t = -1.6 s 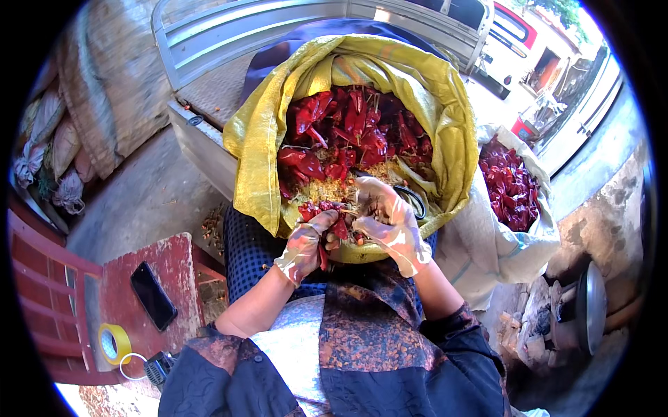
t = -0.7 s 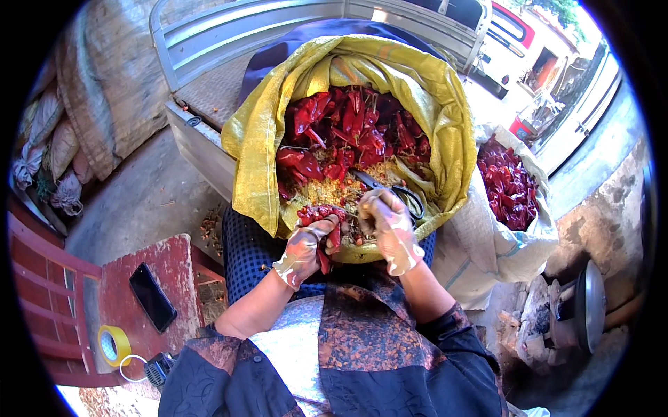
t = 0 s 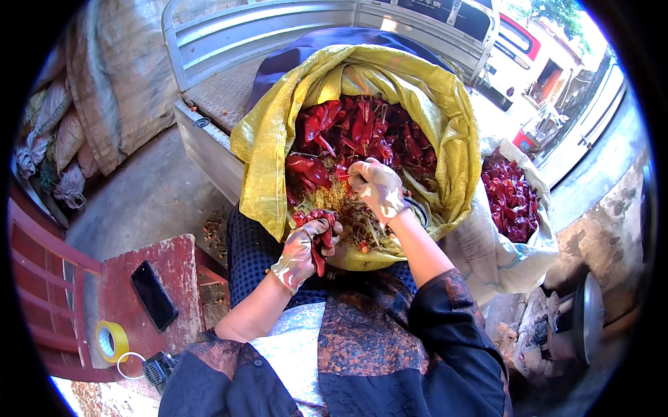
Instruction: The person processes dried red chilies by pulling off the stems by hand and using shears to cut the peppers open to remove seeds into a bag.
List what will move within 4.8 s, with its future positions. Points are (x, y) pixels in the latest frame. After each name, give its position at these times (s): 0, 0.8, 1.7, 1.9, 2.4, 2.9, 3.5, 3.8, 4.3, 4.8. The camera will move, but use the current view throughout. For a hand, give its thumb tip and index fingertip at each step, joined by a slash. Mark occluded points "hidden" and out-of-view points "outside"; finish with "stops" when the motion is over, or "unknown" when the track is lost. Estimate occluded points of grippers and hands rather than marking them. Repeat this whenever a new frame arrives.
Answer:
bunch of dried red chilies: (317, 228) (319, 225) (318, 224) (323, 223) (329, 229) (330, 232) (317, 227) (323, 226) (333, 225) (331, 230)
small dried red chili: (343, 173) (347, 213) (345, 227) (341, 228) hidden hidden hidden hidden hidden hidden
dried red chili: (352, 168) (352, 168) (352, 168) (352, 168) (352, 168) (352, 168) (353, 167) (352, 205) (347, 222) (340, 227)
left hand: (321, 224)/(329, 219) (338, 215)/(350, 215) (334, 223)/(335, 216) (335, 219)/(337, 216) (350, 232)/(352, 234) (344, 238)/(346, 233) (322, 218)/(326, 217) (326, 213)/(332, 214) (345, 232)/(350, 237) (348, 240)/(352, 224)
right hand: (356, 174)/(352, 169) (338, 235)/(339, 230) (357, 217)/(354, 211) (352, 223)/(349, 210) (353, 223)/(353, 216) (370, 200)/(366, 205) (352, 175)/(365, 175) (354, 224)/(363, 227) (344, 252)/(348, 245) (355, 235)/(350, 228)

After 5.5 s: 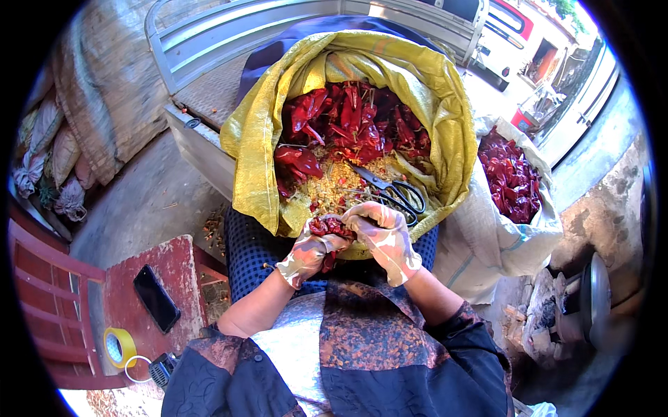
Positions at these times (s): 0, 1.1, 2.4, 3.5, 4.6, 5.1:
bunch of dried red chilies: (330, 229) (317, 222) (335, 203) hidden hidden hidden
split dried red chili: hidden hidden hidden hidden (376, 155) (332, 221)
left hand: (346, 243)/(350, 226) (329, 225)/(333, 224) (332, 210)/(346, 201) (329, 201)/(350, 192) (319, 212)/(333, 197) (336, 224)/(347, 205)
right hand: (351, 222)/(346, 219) (373, 145)/(381, 128) (335, 233)/(343, 194) (401, 168)/(397, 159) (381, 167)/(389, 162) (339, 242)/(346, 234)

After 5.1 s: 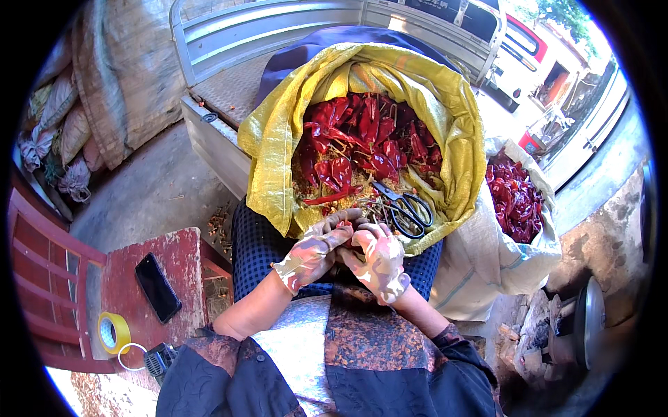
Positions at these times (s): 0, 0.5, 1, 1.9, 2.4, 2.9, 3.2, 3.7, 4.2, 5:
black-handled shears: (401, 205) (401, 205) (401, 205) (401, 205) (398, 205) (420, 256) (404, 273) (397, 276) (391, 269) (392, 264)
split dried red chili: (343, 226) (338, 241) (344, 237) (342, 233) (352, 242) (337, 232) (340, 234) (339, 241) (334, 235) (338, 222)
left hand: (348, 230)/(359, 212) (356, 263)/(346, 199) (354, 251)/(360, 229) (351, 252)/(356, 237) (349, 253)/(359, 244) (340, 237)/(351, 229) (332, 238)/(348, 227) (330, 240)/(345, 231) (330, 228)/(342, 232) (330, 216)/(347, 215)
right hand: (349, 247)/(356, 240) (353, 249)/(351, 237) (359, 239)/(357, 231) (389, 235)/(389, 227) (412, 215)/(415, 203) (437, 253)/(422, 265) (422, 285)/(410, 298) (409, 278)/(394, 293) (423, 258)/(388, 282) (417, 256)/(387, 283)

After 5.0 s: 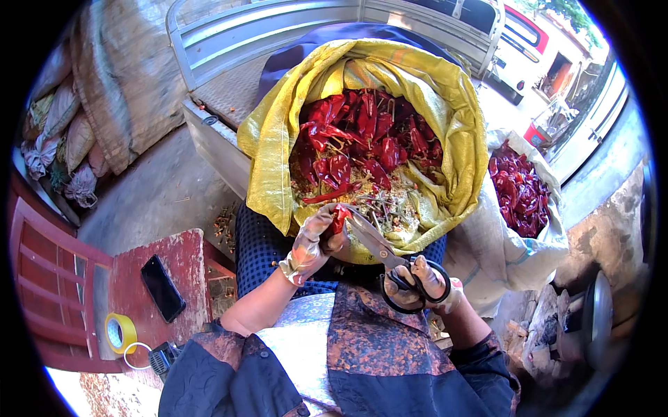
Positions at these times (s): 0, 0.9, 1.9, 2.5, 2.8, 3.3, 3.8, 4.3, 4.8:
black-handled shears: (392, 262) (387, 237) (388, 231) (388, 236) (386, 237) (394, 236) (421, 200) stops
split dried red chili: (338, 220) (346, 234) (344, 239) (348, 242) (348, 245) (341, 237) (343, 222) (323, 217) (319, 209)
left hand: (329, 214)/(348, 213) (342, 217)/(357, 224) (335, 219)/(354, 232) (342, 230)/(351, 230) (341, 235)/(351, 230) (328, 235)/(350, 237) (345, 229)/(349, 208) (326, 220)/(337, 207) (339, 234)/(334, 196)
right hand: (418, 253)/(388, 281) (390, 268)/(407, 242) (396, 262)/(410, 226) (388, 269)/(410, 232) (386, 268)/(408, 236) (398, 260)/(418, 239) (419, 211)/(436, 211) (366, 188)/(360, 177) (369, 210)/(369, 198)

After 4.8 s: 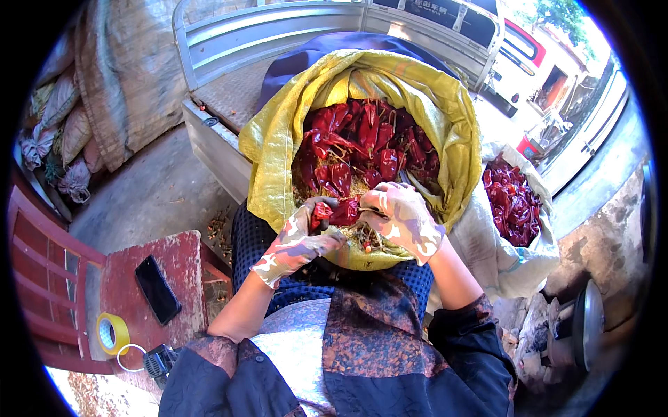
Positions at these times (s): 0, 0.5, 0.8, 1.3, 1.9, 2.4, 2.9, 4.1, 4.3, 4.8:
split dried red chili: (319, 216) (331, 229) (333, 277) (333, 277) (329, 282) (335, 280) (340, 277) (331, 263) (329, 261) (311, 254)
broad dried red chili: (345, 212) (340, 227) (338, 239) (349, 248) (350, 249) (346, 252) (354, 241) (344, 242) (311, 227) (294, 221)
left hand: (339, 240)/(334, 204) (348, 247)/(346, 226) (355, 252)/(357, 237) (344, 254)/(359, 240) (344, 262)/(354, 246) (341, 262)/(349, 244) (350, 257)/(358, 238) (359, 248)/(355, 229) (325, 232)/(324, 216) (306, 221)/(305, 226)
right hand: (368, 218)/(369, 207) (359, 234)/(357, 229) (360, 245)/(358, 239) (362, 242)/(358, 242) (371, 237)/(363, 240) (359, 243)/(360, 243) (377, 228)/(372, 229) (371, 210)/(370, 209) (391, 204)/(388, 204) (335, 197)/(343, 193)

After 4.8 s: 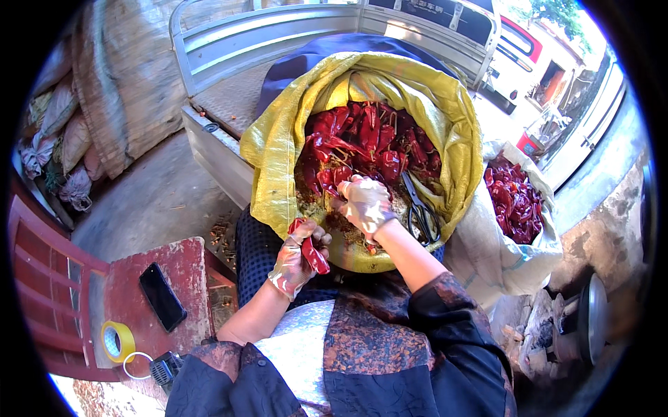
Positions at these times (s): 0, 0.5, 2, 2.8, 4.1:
split dried red chili: (315, 257) (317, 247) (343, 271) (341, 272) (340, 280)
plump dried red chili: (340, 178) (339, 199) (340, 238) (335, 237) (340, 246)
left hand: (309, 225)/(308, 230) (309, 216)/(318, 213) (352, 246)/(355, 242) (349, 240)/(356, 242) (355, 256)/(358, 254)
right hand: (338, 200)/(345, 195) (354, 223)/(356, 219) (365, 226)/(363, 229) (362, 227)/(357, 228) (369, 222)/(366, 231)

